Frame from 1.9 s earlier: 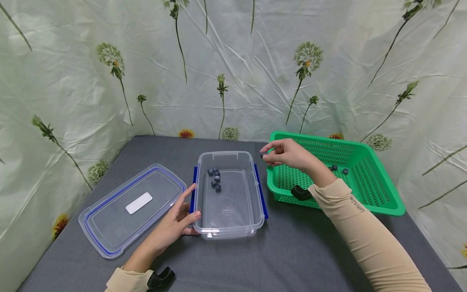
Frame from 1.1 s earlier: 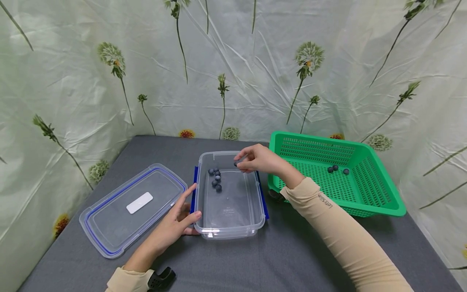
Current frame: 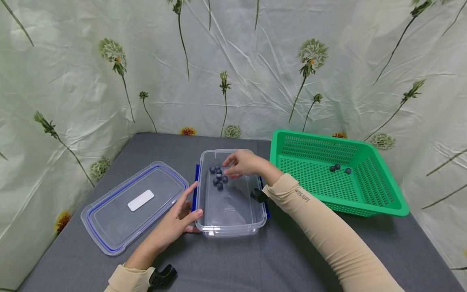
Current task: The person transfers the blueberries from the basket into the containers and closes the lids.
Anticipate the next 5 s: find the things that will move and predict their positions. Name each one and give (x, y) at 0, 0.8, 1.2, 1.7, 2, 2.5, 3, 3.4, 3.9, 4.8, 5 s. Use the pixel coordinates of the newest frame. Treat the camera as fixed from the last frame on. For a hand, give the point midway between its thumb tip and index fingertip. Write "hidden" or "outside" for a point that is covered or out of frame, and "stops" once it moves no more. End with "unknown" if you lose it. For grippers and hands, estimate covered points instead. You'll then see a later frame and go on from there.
blueberry: (225, 179) (226, 189) stops
right hand: (221, 171) (225, 168) (231, 164) (244, 157) (255, 153) (271, 148) (293, 146) (315, 150) (333, 157) (332, 167) (332, 167)

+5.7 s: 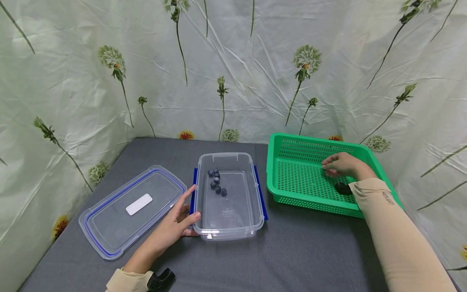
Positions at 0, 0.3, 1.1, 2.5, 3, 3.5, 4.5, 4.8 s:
blueberry: (324, 167) (318, 164) (302, 163) (252, 170) (236, 169) (227, 168) (220, 184) (220, 184)
right hand: (323, 167) (316, 165) (301, 164) (251, 171) (234, 170) (225, 169) (231, 164) (243, 157)

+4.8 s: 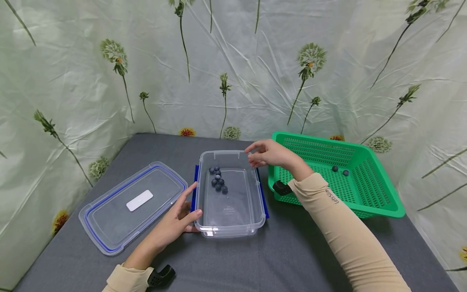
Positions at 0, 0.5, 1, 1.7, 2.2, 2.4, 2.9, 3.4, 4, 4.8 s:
blueberry: (335, 169) (335, 169) (335, 169) (335, 169) hidden hidden hidden (334, 171) (329, 164) (312, 156)
right hand: (245, 155) (268, 148) (294, 145) (324, 152) (330, 159) (332, 162) unknown

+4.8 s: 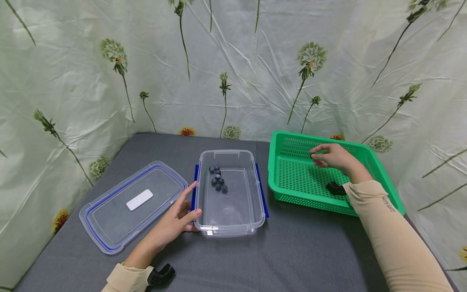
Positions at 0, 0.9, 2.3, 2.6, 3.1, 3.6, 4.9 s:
blueberry: (312, 155) (292, 154) (246, 160) (237, 161) (229, 163) (223, 174) (222, 172)
right hand: (311, 155) (291, 155) (243, 161) (234, 161) (225, 164) (221, 163) (255, 149)

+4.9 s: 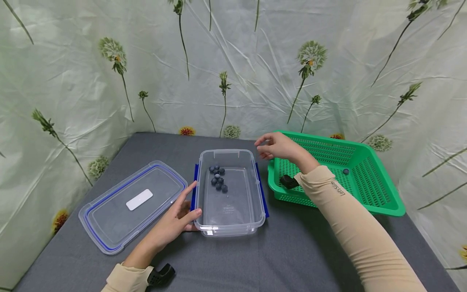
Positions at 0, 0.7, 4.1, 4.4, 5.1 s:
blueberry: (346, 171) hidden hidden hidden (325, 157)
right hand: (255, 148) (285, 143) unknown

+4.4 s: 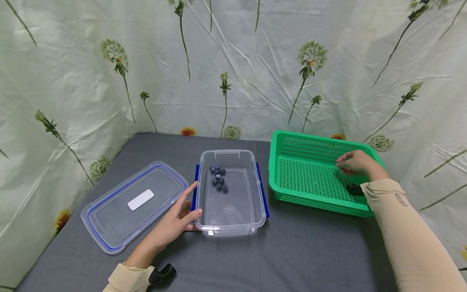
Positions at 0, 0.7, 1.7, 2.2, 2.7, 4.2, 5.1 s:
blueberry: hidden (326, 157) (292, 153) (264, 158) (241, 162) hidden (226, 169)
left hand: (197, 197) (197, 198) (197, 197) (196, 197) (197, 197) (186, 194) (113, 179)

